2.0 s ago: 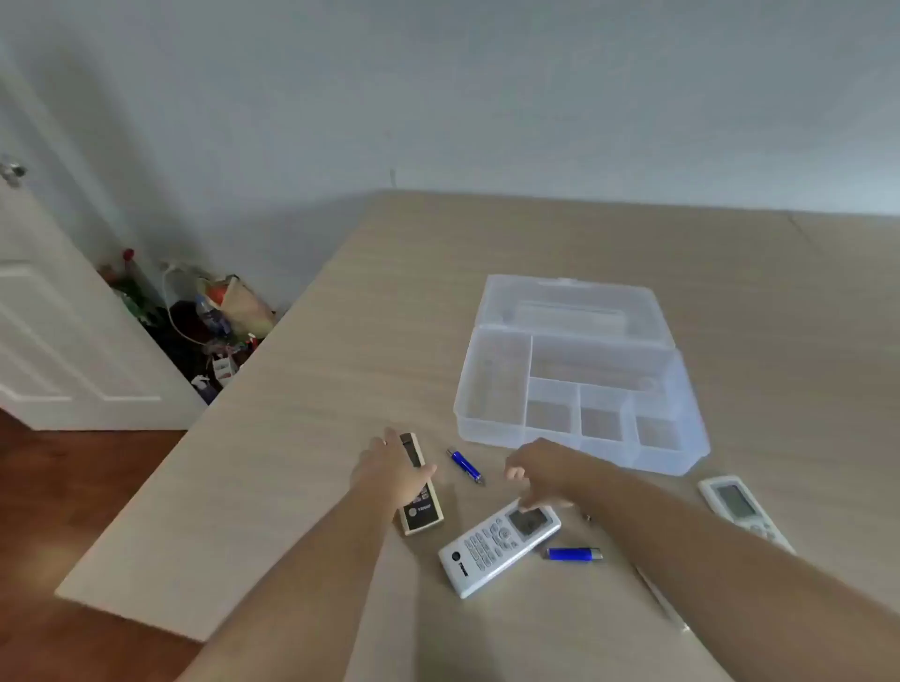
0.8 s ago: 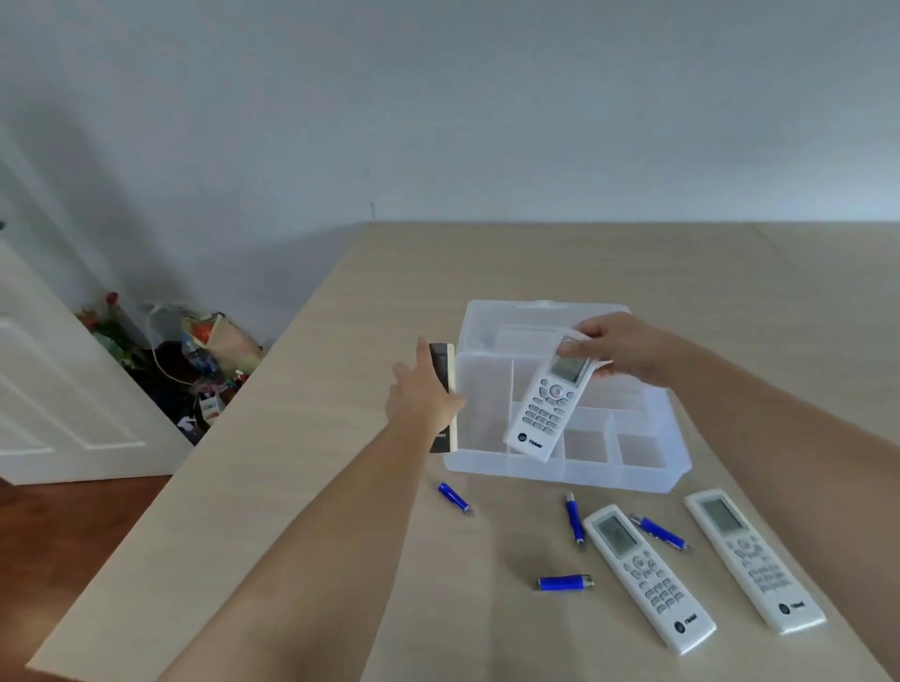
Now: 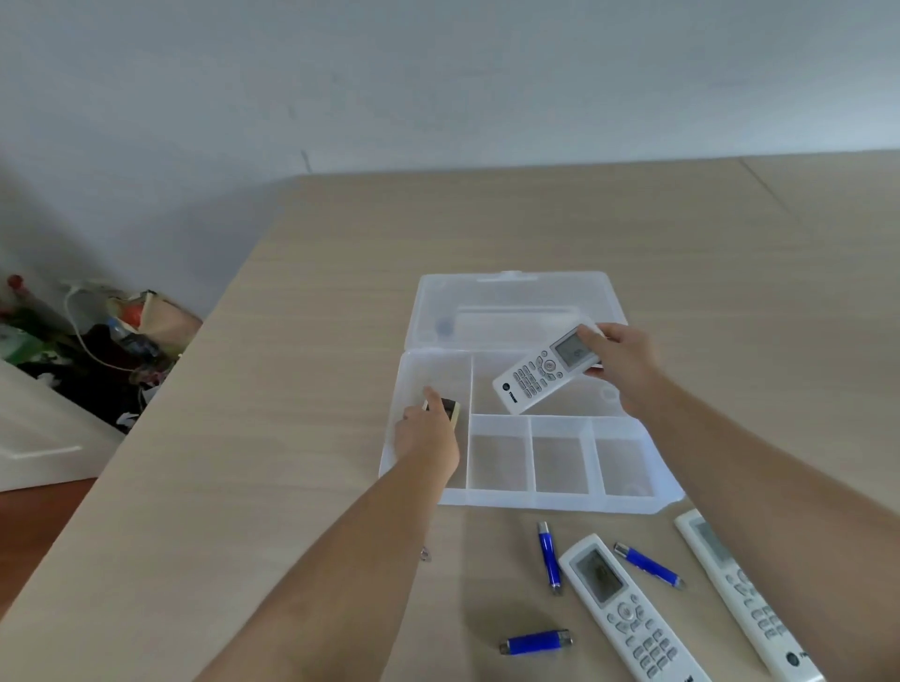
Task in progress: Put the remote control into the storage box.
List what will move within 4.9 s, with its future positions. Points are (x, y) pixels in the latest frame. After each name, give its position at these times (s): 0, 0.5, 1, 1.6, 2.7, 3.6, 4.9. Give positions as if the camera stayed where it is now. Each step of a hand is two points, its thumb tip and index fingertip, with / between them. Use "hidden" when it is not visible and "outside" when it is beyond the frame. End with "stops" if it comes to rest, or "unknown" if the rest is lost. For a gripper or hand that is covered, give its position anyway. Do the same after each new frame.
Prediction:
black and cream remote control: (446, 426) (435, 433) (423, 435) stops
white remote control: (548, 368) (537, 376) (548, 375) (527, 394) (531, 401) stops
white remote control: (631, 617) (631, 617) (631, 617) (631, 617) (637, 631) (626, 579) (513, 339)
white remote control: (745, 596) (745, 596) (745, 596) hidden (775, 615) (824, 576) (532, 375)
left hand: (440, 444)/(422, 381) (432, 471)/(403, 380) (442, 444)/(406, 361) (461, 421)/(467, 419) (610, 605)/(617, 544) (659, 544)/(665, 545) (532, 364)/(535, 318)
right hand: (579, 328)/(576, 332) (573, 336)/(569, 347) (585, 343)/(584, 356) (540, 413)/(572, 382) (707, 537)/(731, 510) (761, 465)/(757, 493) (582, 389)/(576, 400)

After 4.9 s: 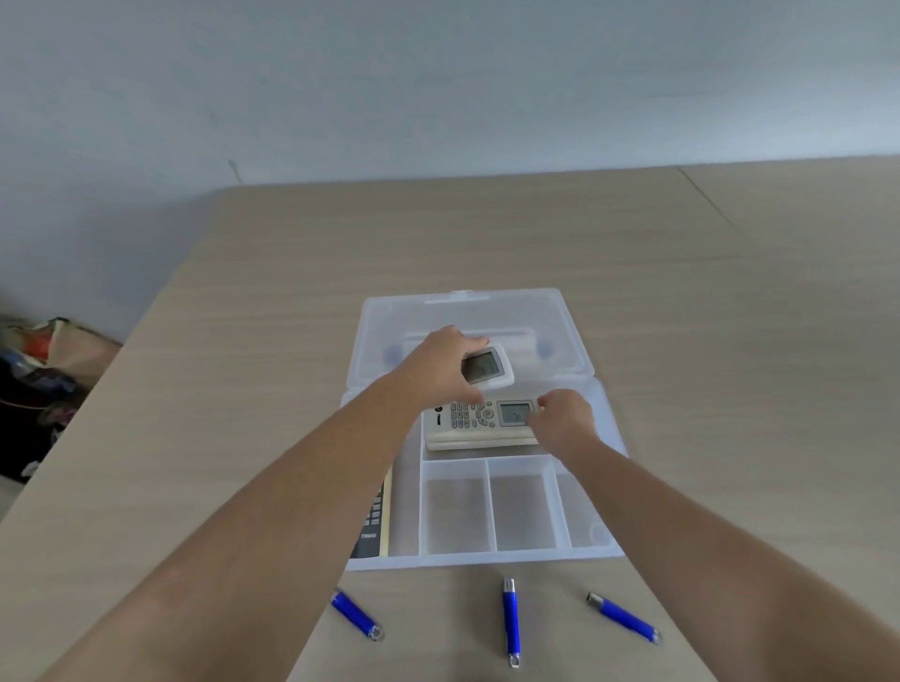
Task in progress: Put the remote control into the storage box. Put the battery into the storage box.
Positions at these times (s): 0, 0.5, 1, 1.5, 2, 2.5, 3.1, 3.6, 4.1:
white remote control: (464, 371) (484, 412) (481, 410) (492, 412) (483, 409) stops
white remote control: (485, 418) (515, 437) (515, 437) (515, 437) hidden hidden hidden hidden hidden
blue battery: (356, 616) (356, 616) (356, 616) (356, 616) (356, 616) (349, 606) (449, 566) (573, 482) (568, 479)
blue battery: outside outside outside outside outside outside (573, 548) (625, 500) (613, 526)
left hand: (485, 401)/(487, 347) (516, 433)/(523, 388) (508, 426)/(511, 388) (505, 394)/(498, 370) (269, 590)/(266, 620) (346, 611)/(348, 635) (453, 578)/(448, 574) (573, 476)/(569, 486) (567, 468)/(566, 459)
right hand: (540, 420)/(535, 433) (626, 416)/(605, 416) (627, 416)/(608, 409) (602, 390)/(598, 380) outside outside (565, 531)/(560, 520) (631, 491)/(623, 483) (606, 486)/(610, 487)

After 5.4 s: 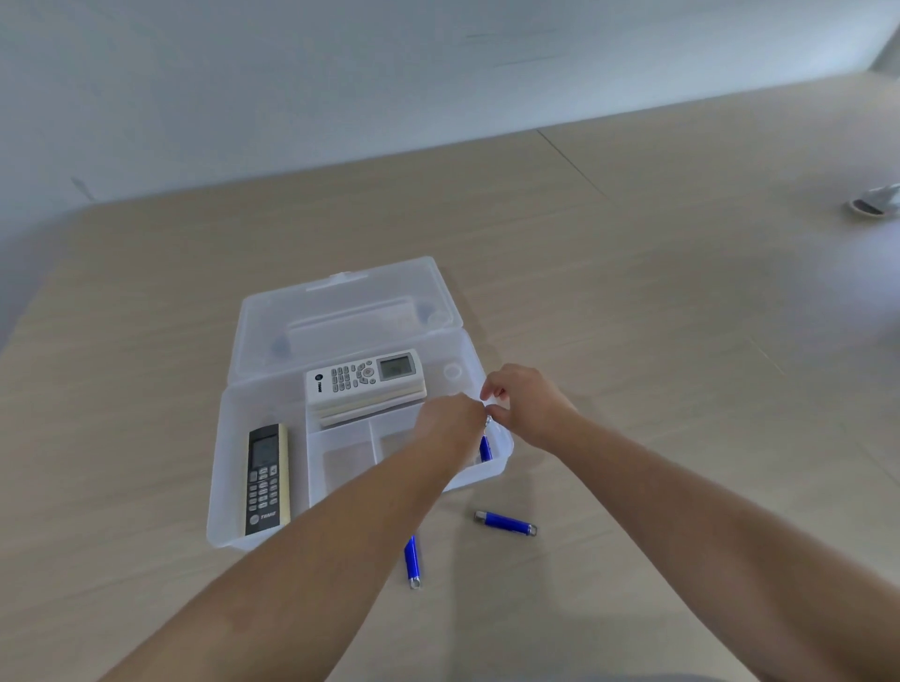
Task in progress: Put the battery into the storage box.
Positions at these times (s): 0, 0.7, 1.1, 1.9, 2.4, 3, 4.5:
blue battery: (412, 560) (412, 560) (412, 560) (419, 545) (421, 474) (418, 429) (461, 453)
blue battery: (506, 523) (506, 523) (506, 523) (496, 517) (483, 424) (470, 444) (470, 449)
left hand: (458, 422)/(461, 421) (458, 430)/(459, 439) (451, 416)/(450, 432) (417, 568)/(396, 578) (410, 455)/(410, 457) (411, 407)/(409, 401) (461, 434)/(462, 445)
right hand: (489, 406)/(484, 397) (490, 402)/(485, 399) (506, 396)/(503, 402) (512, 524)/(508, 515) (506, 410)/(496, 405) (468, 424)/(463, 425) (493, 413)/(494, 394)

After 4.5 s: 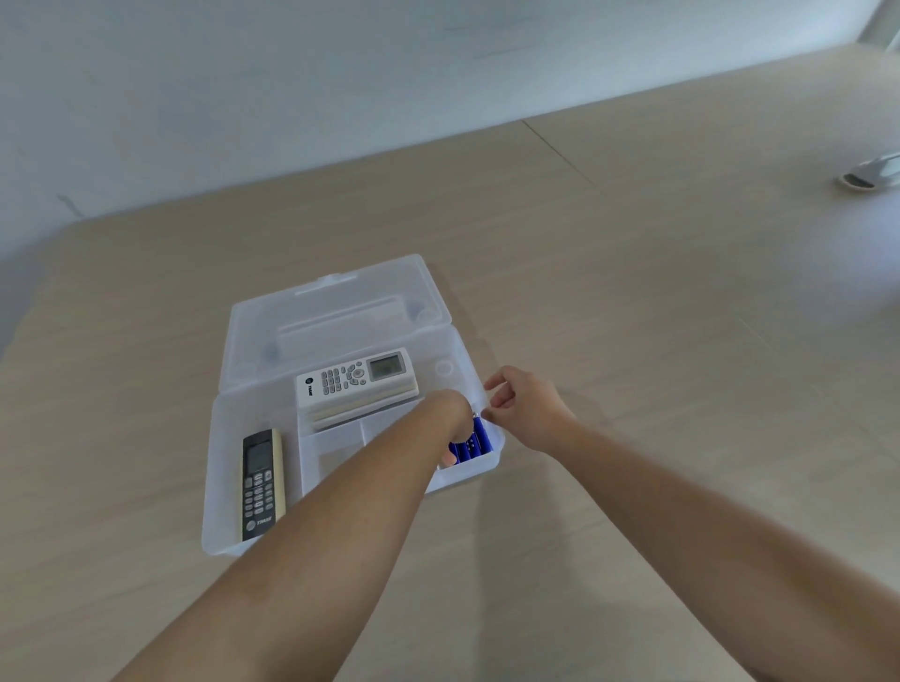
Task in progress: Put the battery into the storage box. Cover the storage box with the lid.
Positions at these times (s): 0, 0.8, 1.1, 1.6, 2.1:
translucent storage box lid: (333, 321) (333, 321) (333, 321) (333, 316) (317, 277)
left hand: (454, 431)/(456, 442) (463, 426)/(454, 440) (320, 299)/(330, 313) (236, 358)/(217, 378) (179, 317)/(213, 330)
right hand: (485, 409)/(486, 389) (486, 390)/(486, 386) (464, 322)/(465, 325) (439, 312)/(432, 320) (448, 256)/(427, 290)

